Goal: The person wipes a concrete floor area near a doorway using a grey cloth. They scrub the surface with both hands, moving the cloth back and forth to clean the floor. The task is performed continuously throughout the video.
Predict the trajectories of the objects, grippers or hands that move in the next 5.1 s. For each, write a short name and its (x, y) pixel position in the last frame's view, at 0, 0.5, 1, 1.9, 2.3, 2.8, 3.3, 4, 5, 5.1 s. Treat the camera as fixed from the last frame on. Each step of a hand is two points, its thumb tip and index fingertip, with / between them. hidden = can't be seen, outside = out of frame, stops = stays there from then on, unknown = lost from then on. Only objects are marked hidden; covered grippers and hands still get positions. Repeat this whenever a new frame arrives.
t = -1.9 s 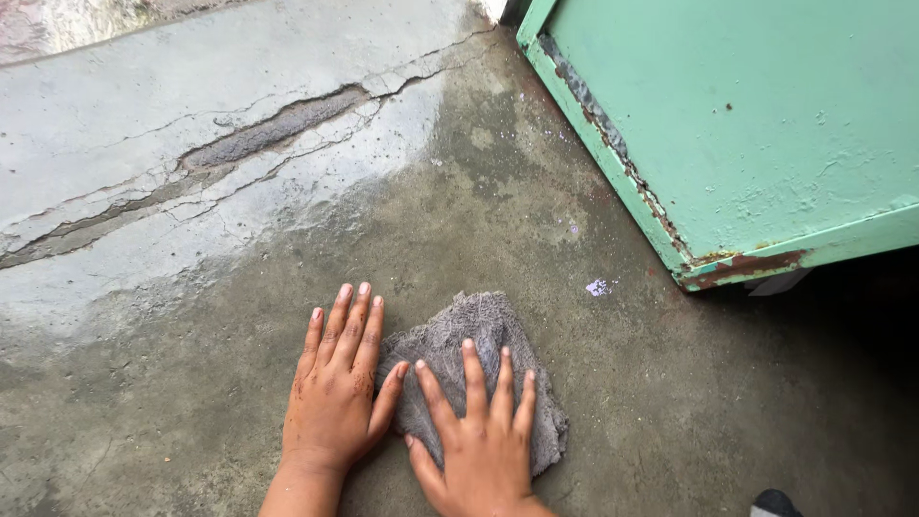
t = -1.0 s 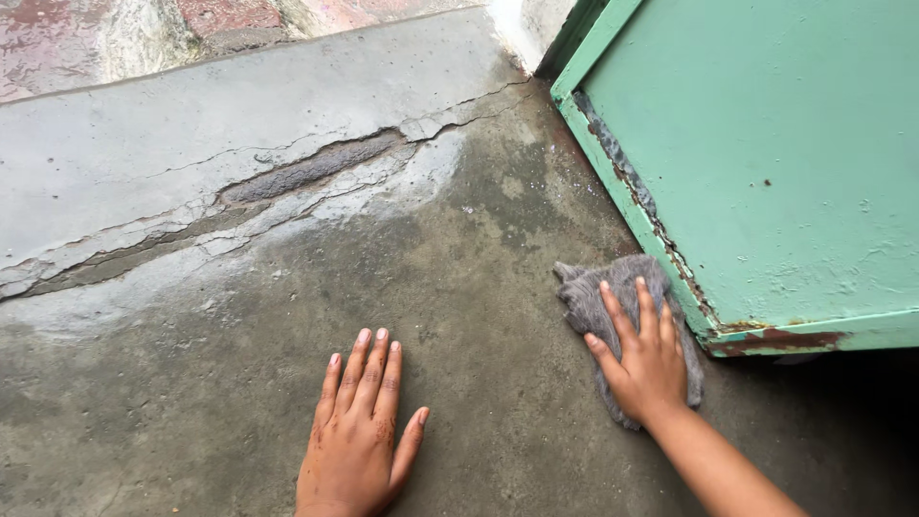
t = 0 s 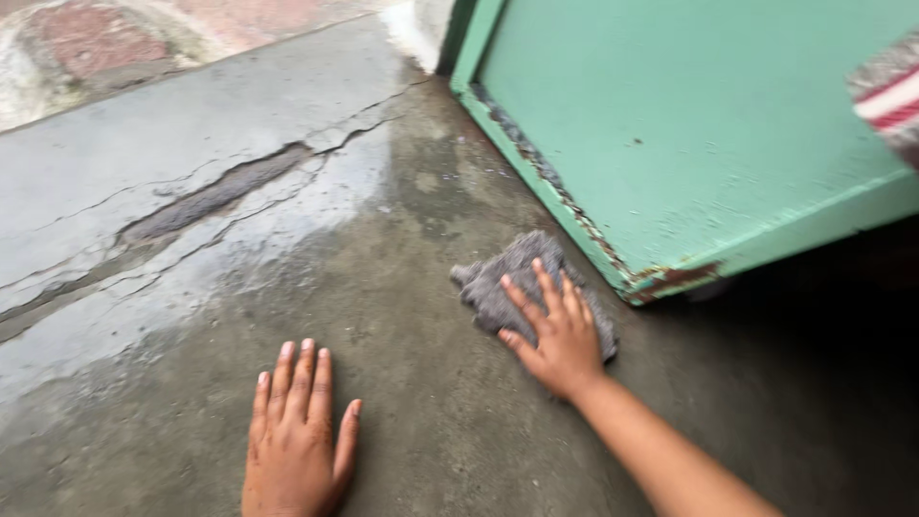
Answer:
grey cloth: (534, 302) (451, 409) (348, 300) (316, 310) (418, 424) (340, 376) (171, 271) (237, 408) (263, 391) (239, 365)
left hand: (355, 403)/(320, 349) (361, 407)/(329, 355) (240, 355)/(183, 310) (238, 369)/(183, 322) (159, 468)/(107, 426) (151, 465)/(73, 442) (142, 470)/(53, 445) (121, 479)/(39, 452) (118, 473)/(27, 459) (125, 473)/(30, 461)
right hand: (503, 334)/(507, 282) (416, 445)/(389, 412) (298, 353)/(290, 288) (266, 413)/(237, 333) outside/(359, 469) (305, 476)/(261, 421) (114, 351)/(80, 296) outside/(139, 478) (210, 467)/(179, 397) (179, 433)/(156, 363)

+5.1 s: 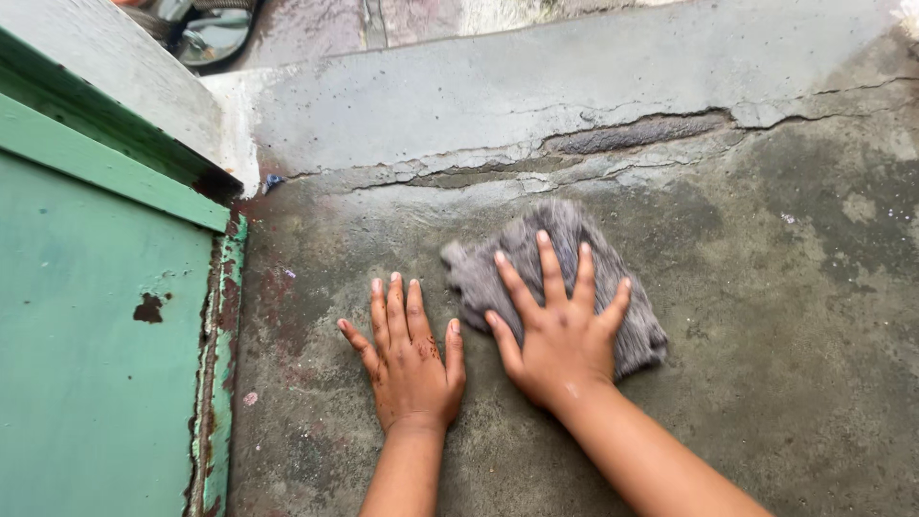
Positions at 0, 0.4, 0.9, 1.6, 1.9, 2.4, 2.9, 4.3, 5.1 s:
grey cloth: (557, 290) (527, 226) (586, 346) outside outside (880, 257) (597, 307) outside outside
left hand: (452, 324)/(409, 282) (453, 323)/(410, 279) (453, 323)/(425, 274) (581, 365)/(570, 305) (575, 357)/(557, 296) (569, 364)/(550, 297) (553, 359)/(522, 293) (558, 353)/(536, 292) (551, 354)/(536, 301)
right hand: (494, 318)/(502, 256) (464, 242)/(478, 183) (525, 388)/(535, 327) (894, 404)/outside (880, 400)/outside (797, 248)/(847, 185) (545, 354)/(535, 280) (902, 417)/outside (917, 432)/outside

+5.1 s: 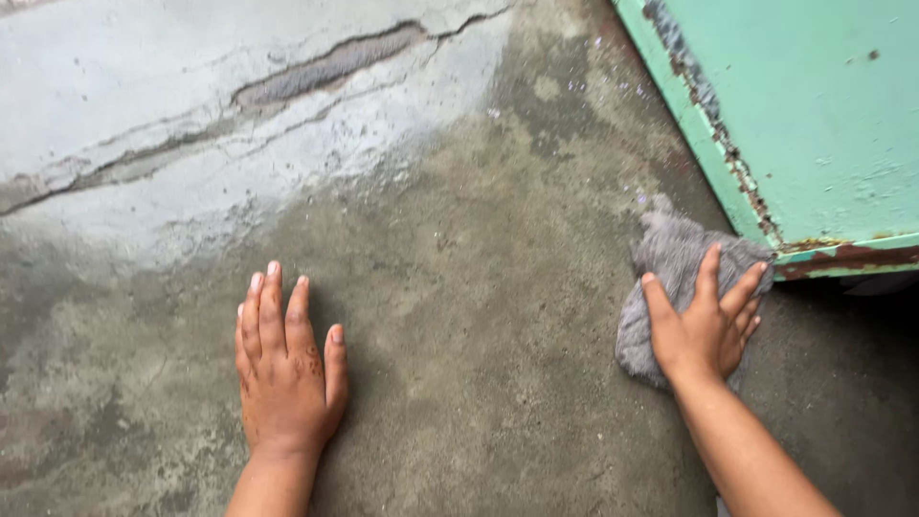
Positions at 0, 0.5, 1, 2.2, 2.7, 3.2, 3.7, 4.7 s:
grey cloth: (692, 294) (676, 227) (621, 149) (481, 266) (370, 244) (403, 233) (360, 208) (202, 194)
left hand: (333, 330)/(298, 281) (337, 318)/(300, 271) (336, 319)/(302, 271) (154, 426)/(116, 386) (188, 411)/(139, 365) (188, 412)/(145, 366) (176, 404)/(147, 354) (149, 404)/(114, 352)
right hand: (645, 279)/(718, 243) (638, 197)/(718, 185) (568, 129)/(636, 93) (424, 312)/(409, 234) (327, 306)/(298, 226) (389, 304)/(367, 237) (334, 282)/(315, 213) (163, 247)/(158, 167)

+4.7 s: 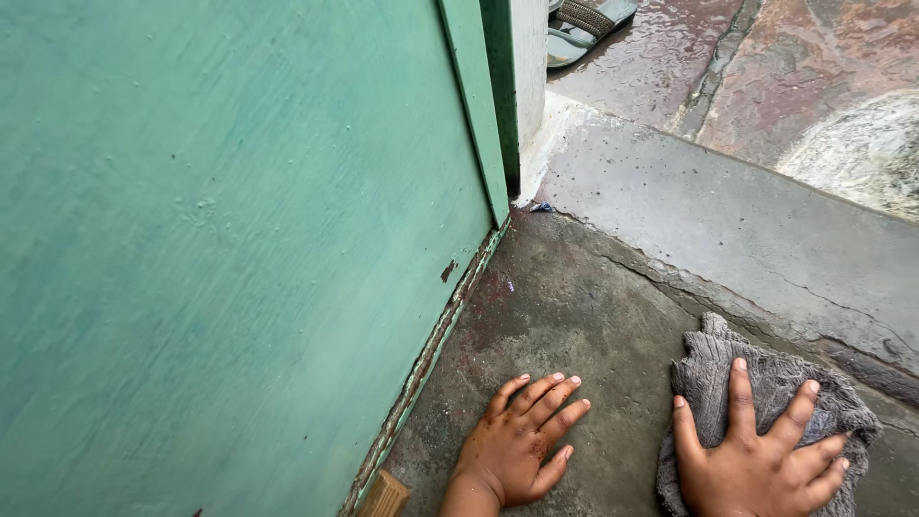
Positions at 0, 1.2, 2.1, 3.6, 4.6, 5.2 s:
grey cloth: (761, 424) (761, 437) (747, 438) (739, 442) stops
small wooden block: (382, 497) (382, 497) hidden hidden outside (326, 492)
left hand: (567, 451)/(584, 404) (563, 448)/(580, 400) (555, 444)/(574, 403) (550, 502)/(558, 437) (536, 486)/(551, 425) (536, 483)/(549, 420)
right hand: (685, 403)/(746, 366) (679, 406)/(736, 371) (679, 403)/(737, 371) (479, 443)/(473, 432) (367, 510)/(357, 509) (349, 494)/(349, 463)

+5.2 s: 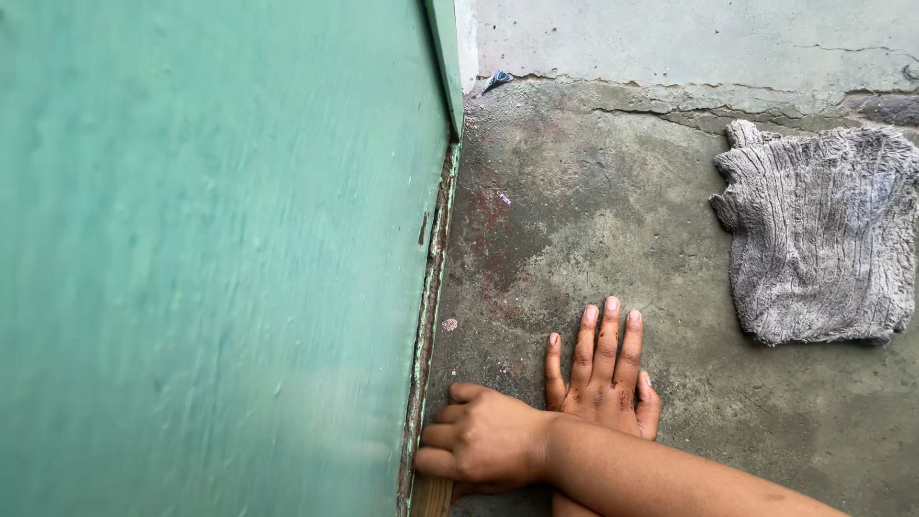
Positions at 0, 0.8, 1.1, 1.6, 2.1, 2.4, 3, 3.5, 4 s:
grey cloth: (818, 234) (818, 234) (818, 234) (834, 234) (842, 252) (847, 420) outside outside outside
small wooden block: (432, 497) (449, 469) (468, 454) stops
left hand: (640, 379)/(631, 313) (648, 385)/(640, 320) (649, 381)/(641, 316) (635, 367)/(634, 306) (642, 375)/(640, 314) (640, 380)/(644, 329) outside outside outside
right hand: (460, 489)/(444, 461) (469, 459)/(471, 445) (754, 248)/(838, 175) (744, 240)/(806, 170) (747, 258)/(803, 184) (753, 425)/(806, 365) outside outside outside

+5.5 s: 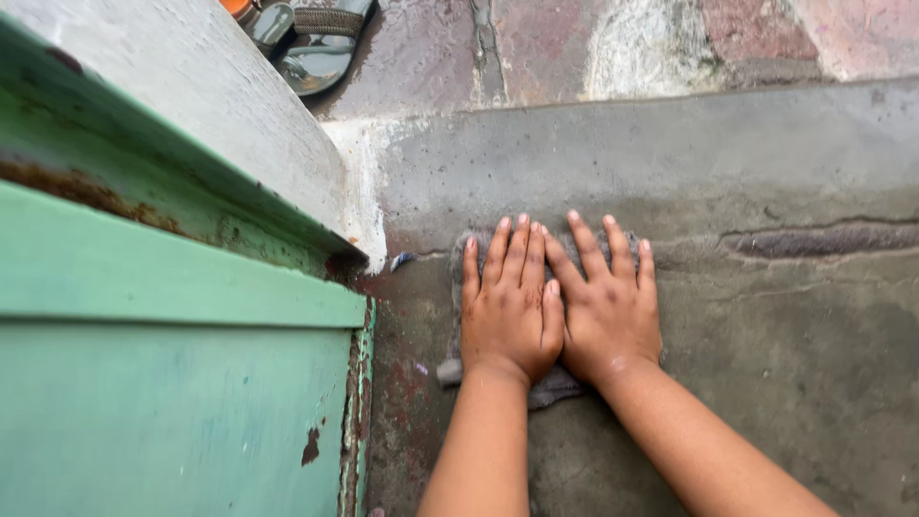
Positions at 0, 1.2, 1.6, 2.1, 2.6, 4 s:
grey cloth: (546, 316) outside outside outside outside outside
left hand: (552, 284)/(535, 224) outside/(425, 468) outside/(446, 516) outside outside outside
right hand: (550, 287)/(547, 230) outside/(453, 469) outside outside outside outside

